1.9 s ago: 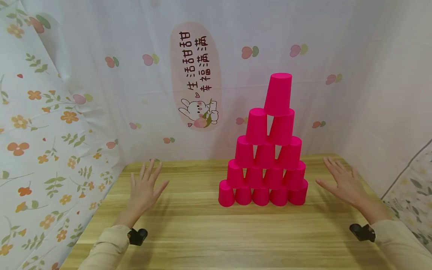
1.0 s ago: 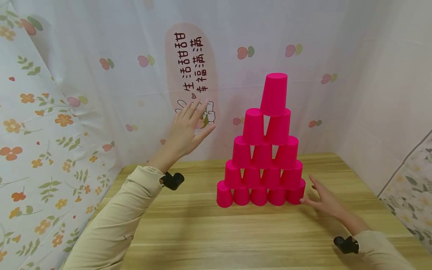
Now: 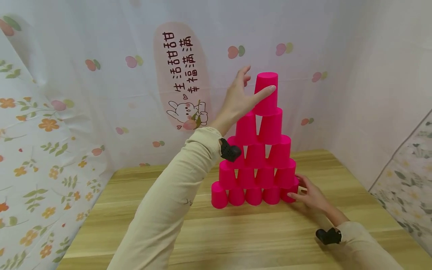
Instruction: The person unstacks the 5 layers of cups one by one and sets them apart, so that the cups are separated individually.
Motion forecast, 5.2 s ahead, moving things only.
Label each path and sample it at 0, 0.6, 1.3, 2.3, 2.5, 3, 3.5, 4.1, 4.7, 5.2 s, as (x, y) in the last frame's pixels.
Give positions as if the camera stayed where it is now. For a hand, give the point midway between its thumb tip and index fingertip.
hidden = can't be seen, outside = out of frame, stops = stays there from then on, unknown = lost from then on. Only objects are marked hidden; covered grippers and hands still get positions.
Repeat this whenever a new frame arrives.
pink plastic cup: (266, 94) (266, 93) (265, 93) (189, 94) (164, 104) (138, 136) (119, 167) (131, 187) stops
left hand: (263, 75) (269, 85) (267, 86) (192, 87) (167, 98) (139, 131) (119, 164) (132, 186) stops

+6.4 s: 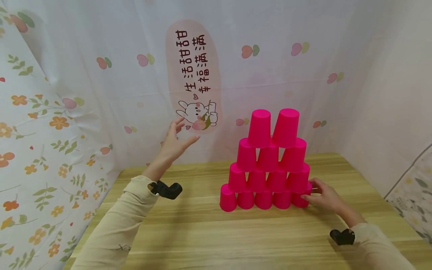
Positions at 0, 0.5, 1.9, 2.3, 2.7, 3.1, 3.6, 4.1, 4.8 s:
pink plastic cup: (260, 128) (260, 128) (252, 126) (225, 131) (196, 140) (173, 159) (162, 180) (161, 187) (158, 187)
left hand: (193, 125) (239, 114) (253, 122) (226, 126) (197, 137) (174, 157) (162, 178) (161, 186) (159, 188)

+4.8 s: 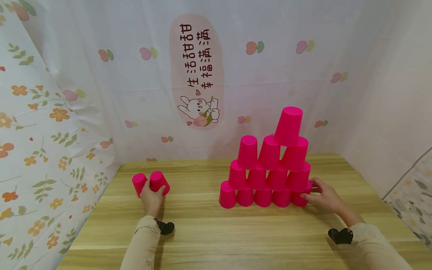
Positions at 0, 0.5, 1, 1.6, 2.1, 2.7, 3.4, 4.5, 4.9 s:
pink plastic cup: (288, 126) (288, 126) (288, 126) (288, 126) (288, 126) (288, 126) (288, 126) (203, 144) (181, 165)
left hand: (159, 183) (158, 184) (167, 159) (218, 136) (258, 118) (290, 115) (291, 123) (204, 142) (181, 164)

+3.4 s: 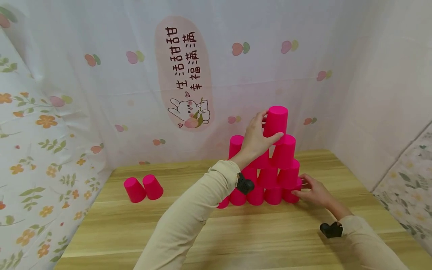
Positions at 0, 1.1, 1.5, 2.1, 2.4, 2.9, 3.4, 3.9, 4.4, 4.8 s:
pink plastic cup: (275, 124) (193, 146) (172, 167) (167, 179) (169, 183) stops
left hand: (277, 122) (193, 144) (172, 165) (168, 179) (170, 183) (169, 184) (167, 180) (173, 166) (210, 158) (234, 151)

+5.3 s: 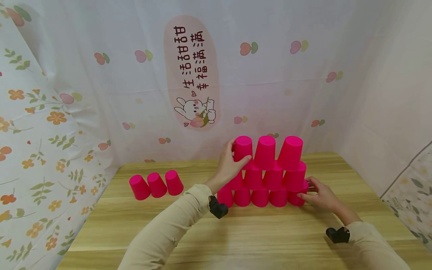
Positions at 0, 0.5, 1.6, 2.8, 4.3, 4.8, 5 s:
pink plastic cup: (243, 151) (243, 152) (181, 166) (125, 198) (130, 202) stops
left hand: (247, 148) (246, 147) (182, 162) (124, 195) (127, 201) (125, 178) (140, 169)

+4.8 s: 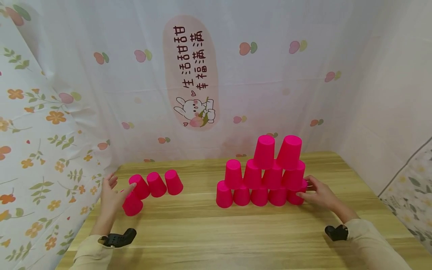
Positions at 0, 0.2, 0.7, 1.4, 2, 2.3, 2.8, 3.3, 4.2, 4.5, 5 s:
pink plastic cup: (264, 151) (264, 151) (264, 151) (264, 151) (264, 151) (263, 151) (262, 150) (231, 146) (157, 174) (149, 187) (150, 199)
left hand: (124, 178) (140, 169) (184, 153) (228, 142) (263, 146) (266, 148) (264, 149) (232, 145) (156, 174) (148, 186) (148, 198)

